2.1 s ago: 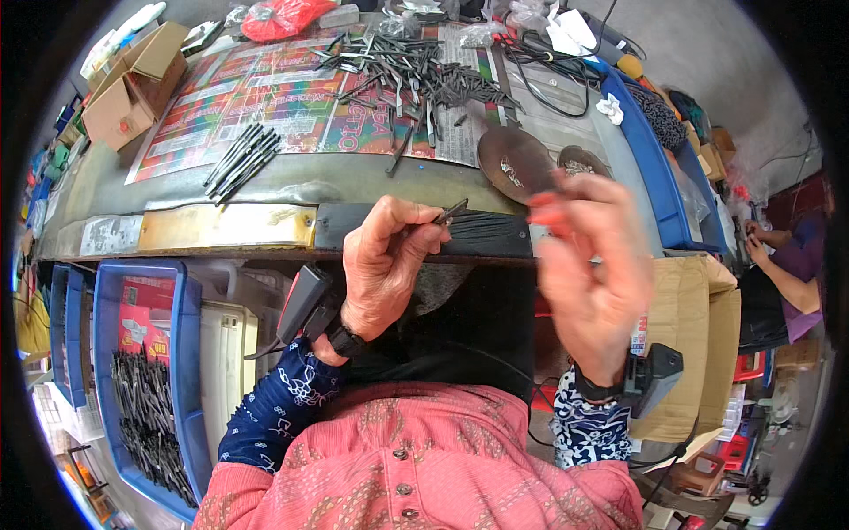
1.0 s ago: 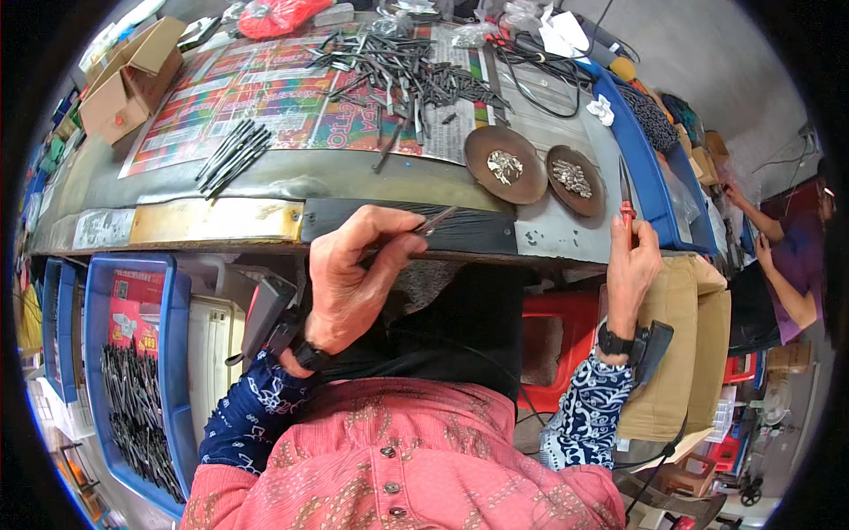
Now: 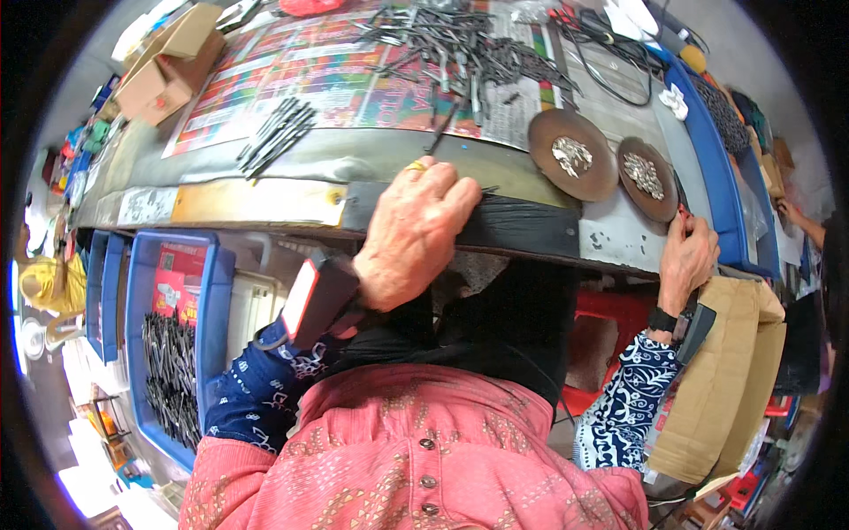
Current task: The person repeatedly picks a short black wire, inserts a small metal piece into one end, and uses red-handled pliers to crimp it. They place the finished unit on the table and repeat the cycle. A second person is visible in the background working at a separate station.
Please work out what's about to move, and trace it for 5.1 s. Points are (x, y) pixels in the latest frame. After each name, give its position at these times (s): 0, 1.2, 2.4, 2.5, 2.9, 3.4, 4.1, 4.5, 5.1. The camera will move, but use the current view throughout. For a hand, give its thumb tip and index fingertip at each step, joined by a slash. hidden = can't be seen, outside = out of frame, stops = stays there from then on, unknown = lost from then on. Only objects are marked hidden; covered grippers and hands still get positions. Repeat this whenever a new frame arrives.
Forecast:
thin black stick: (483, 191) (291, 112) hidden hidden hidden hidden hidden hidden hidden
thin black stick: (442, 129) (442, 129) (467, 110) (465, 113) (475, 137) (501, 238) (497, 255) (494, 254) (501, 268)
small metal piece: hidden hidden (573, 188) (574, 189) (574, 200) (519, 240) (512, 244) stops
left hand: (448, 212)/(461, 205) (288, 124)/(287, 120) (452, 117)/(441, 111) (446, 118)/(437, 112) (456, 150)/(443, 147) (493, 267)/(493, 230) (497, 280)/(489, 265) (490, 281)/(480, 258) (491, 288)/(491, 273)
right hand: (678, 216)/(689, 224) (567, 192)/(589, 167) (579, 195)/(584, 190) (581, 194)/(587, 189) (578, 207)/(590, 205) (524, 246)/(531, 239) (516, 250)/(525, 244) (509, 252)/(521, 250) (509, 258)/(511, 241)

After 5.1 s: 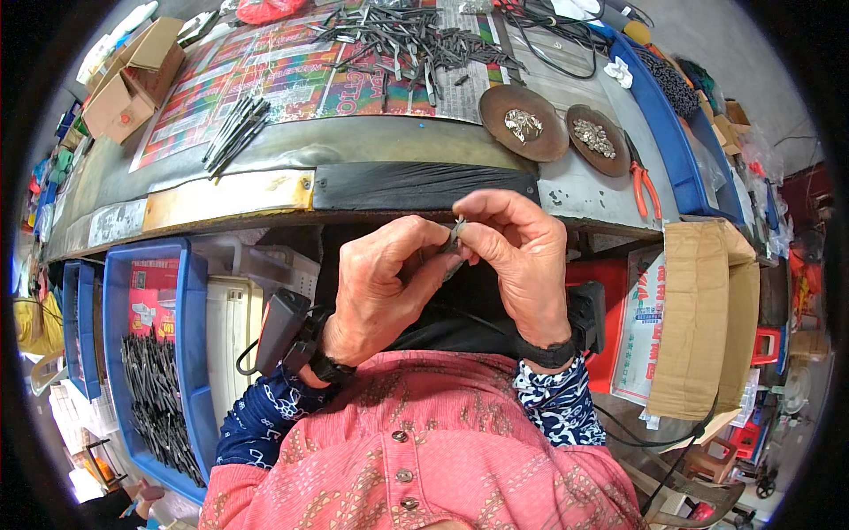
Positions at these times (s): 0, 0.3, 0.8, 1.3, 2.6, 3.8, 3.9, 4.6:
thin black stick: (452, 236) (447, 230) (453, 198) (427, 189) (452, 230) (451, 232) (452, 229) (441, 166)
short black piece: (462, 79) (462, 79) (462, 79) (461, 83) (479, 224) (462, 227) (463, 224) (453, 157)
left hand: (448, 259)/(445, 244) (450, 244)/(449, 219) (440, 211)/(447, 195) (426, 192)/(410, 204) (449, 240)/(442, 240) (449, 244)/(443, 245) (447, 241)/(442, 241) (432, 176)/(433, 173)
right hand: (461, 228)/(461, 212) (460, 226)/(462, 212) (513, 158)/(512, 158) (474, 85)/(468, 78) (496, 206)/(495, 193) (470, 211)/(483, 201) (471, 211)/(483, 198) (627, 185)/(647, 173)

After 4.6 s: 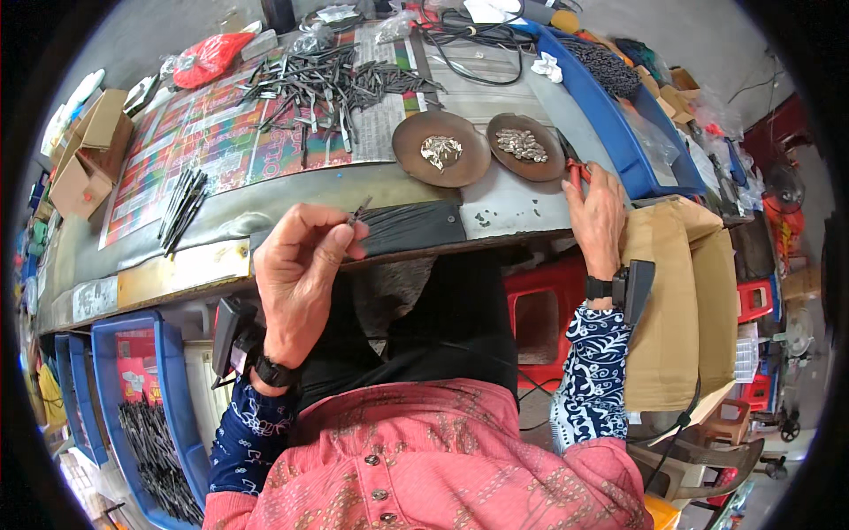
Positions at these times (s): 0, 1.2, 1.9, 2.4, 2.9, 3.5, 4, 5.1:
red-handled pliers: (574, 168) (387, 205) (530, 174) (594, 178) (579, 170) (576, 178) stops
thin black stick: (356, 215) (364, 210) (363, 205) (363, 218) (342, 237) (361, 239) (371, 244) (372, 267)
short black piece: (363, 204) (361, 201) (359, 196) (365, 208) (353, 226) (371, 223) (377, 229) (372, 256)
small metal piece: hidden hidden hidden hidden hidden hidden (501, 183) (365, 284)
left hand: (348, 227)/(349, 224) (353, 220)/(350, 216) (355, 215)/(353, 216) (349, 233)/(352, 222) (327, 255)/(331, 243) (346, 257)/(350, 244) (355, 269)/(358, 255) (359, 293)/(363, 278)
right hand: (569, 183)/(588, 166) (410, 225)/(414, 210) (525, 191)/(537, 191) (587, 182)/(602, 191) (576, 178)/(591, 174) (512, 175)/(526, 154) (503, 186)/(508, 182) (368, 287)/(381, 268)

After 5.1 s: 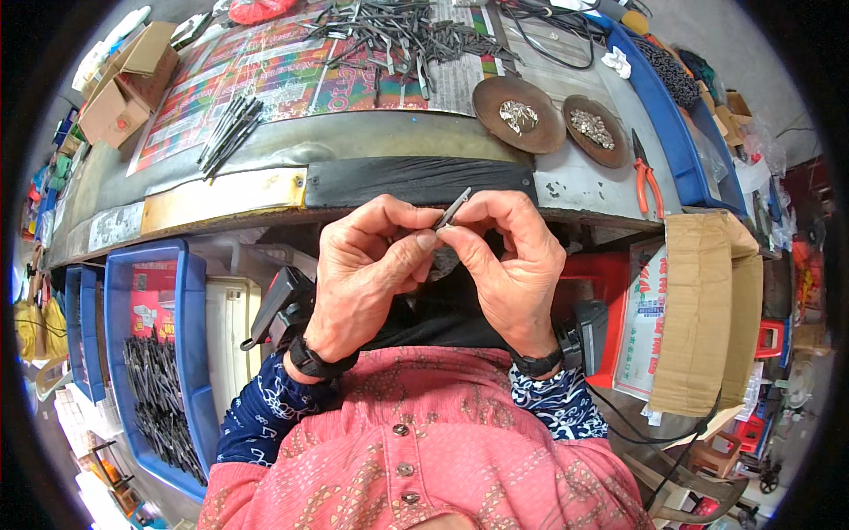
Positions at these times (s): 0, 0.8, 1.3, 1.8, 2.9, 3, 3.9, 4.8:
thin black stick: (450, 212) (446, 203) (444, 216) (443, 205) (438, 213) (434, 215) (424, 202) (446, 160)
short black piece: (463, 196) (459, 188) (459, 203) (453, 190) (451, 198) (448, 199) (438, 190) (456, 156)
left hand: (432, 237)/(437, 222) (424, 227)/(433, 212) (423, 237)/(431, 223) (422, 231)/(427, 218) (419, 240)/(425, 224) (417, 238)/(422, 221) (395, 227)/(402, 213) (419, 175)/(427, 168)
right hand: (441, 233)/(460, 214) (441, 225)/(458, 214) (439, 223)/(441, 218) (435, 222)/(448, 212) (467, 185)/(503, 139) (405, 235)/(455, 155) (440, 198)/(464, 210) (476, 181)/(497, 195)

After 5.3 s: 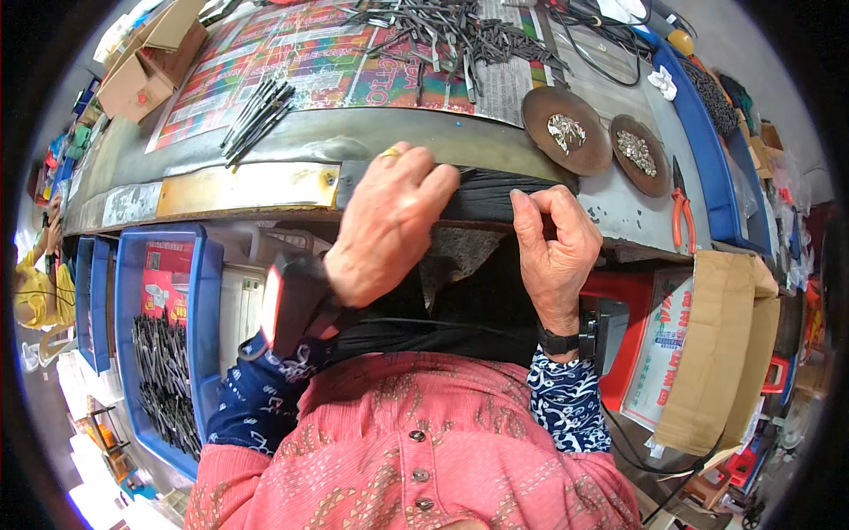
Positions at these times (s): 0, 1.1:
thin black stick: (463, 172) (278, 99)
left hand: (425, 197)/(436, 190) (281, 117)/(278, 112)
right hand: (511, 194)/(531, 213) (549, 179)/(563, 193)

